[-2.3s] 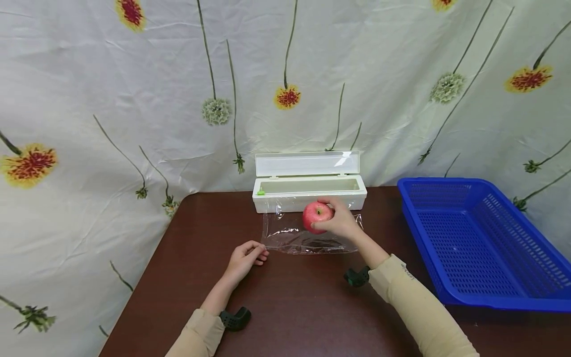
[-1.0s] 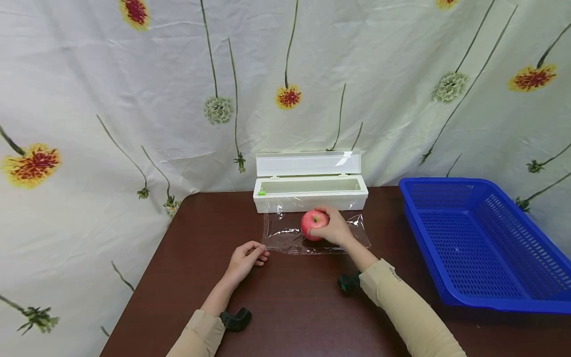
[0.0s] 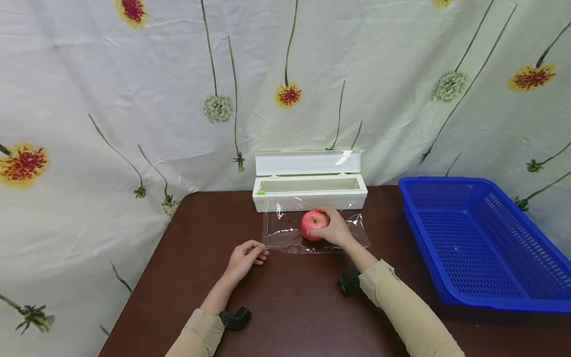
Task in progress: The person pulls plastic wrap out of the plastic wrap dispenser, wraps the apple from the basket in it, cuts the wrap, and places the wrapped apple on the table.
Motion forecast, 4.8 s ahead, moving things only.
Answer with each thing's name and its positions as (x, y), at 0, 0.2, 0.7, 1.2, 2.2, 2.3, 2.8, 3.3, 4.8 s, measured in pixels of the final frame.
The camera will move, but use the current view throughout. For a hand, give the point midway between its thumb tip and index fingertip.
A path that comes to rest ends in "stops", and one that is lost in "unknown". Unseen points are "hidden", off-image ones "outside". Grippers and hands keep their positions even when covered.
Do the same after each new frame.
left hand: (254, 247) (254, 247) (254, 247) (254, 247) (248, 240) (246, 239) (256, 238) (280, 242) (287, 252)
right hand: (301, 220) (301, 220) (302, 220) (303, 220) (308, 222) (310, 224) (318, 231) (322, 240) (330, 249)

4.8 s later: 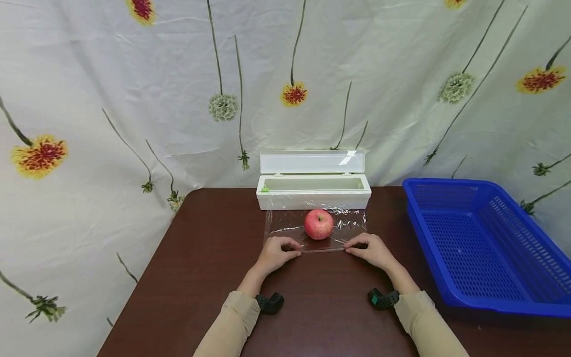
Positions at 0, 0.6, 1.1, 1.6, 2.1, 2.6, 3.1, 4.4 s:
clear plastic wrap sheet: (317, 227) (316, 222) (317, 221) (317, 220) (317, 218) (317, 217) (316, 217) (316, 212)
left hand: (290, 250) (289, 240) (288, 232) (290, 227) (293, 224) (294, 220) (294, 219) (293, 213)
right hand: (333, 247) (334, 240) (332, 230) (327, 224) (323, 222) (322, 220) (322, 219) (320, 211)

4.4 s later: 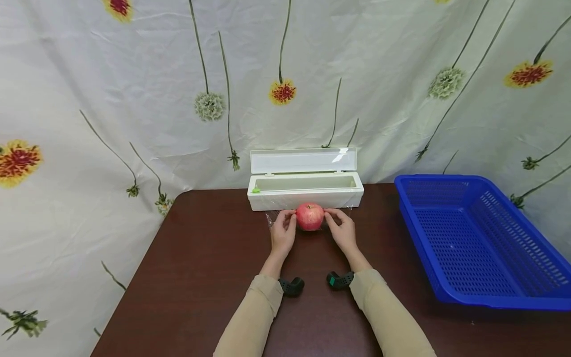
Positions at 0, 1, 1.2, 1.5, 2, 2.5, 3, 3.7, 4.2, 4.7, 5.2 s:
red apple: (310, 217) (310, 213) (310, 212) (310, 212) (309, 215) (309, 221) (309, 224) (310, 226) stops
left hand: (285, 214) (286, 215) (288, 217) (291, 218) (291, 217) (291, 222) stops
right hand: (313, 211) (313, 213) (311, 215) (308, 217) (307, 220) (308, 224) (307, 223) (307, 225) stops

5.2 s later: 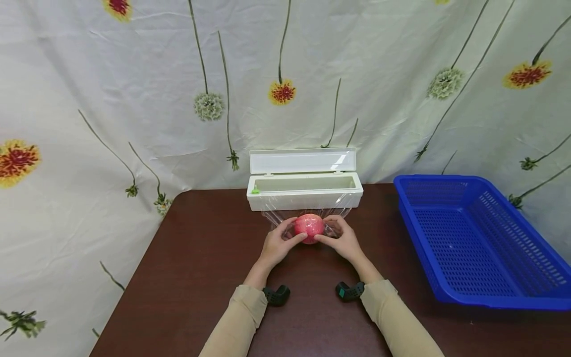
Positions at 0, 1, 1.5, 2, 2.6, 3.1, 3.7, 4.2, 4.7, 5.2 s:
left hand: (290, 226) (290, 226) (290, 227) (287, 221) (301, 230) stops

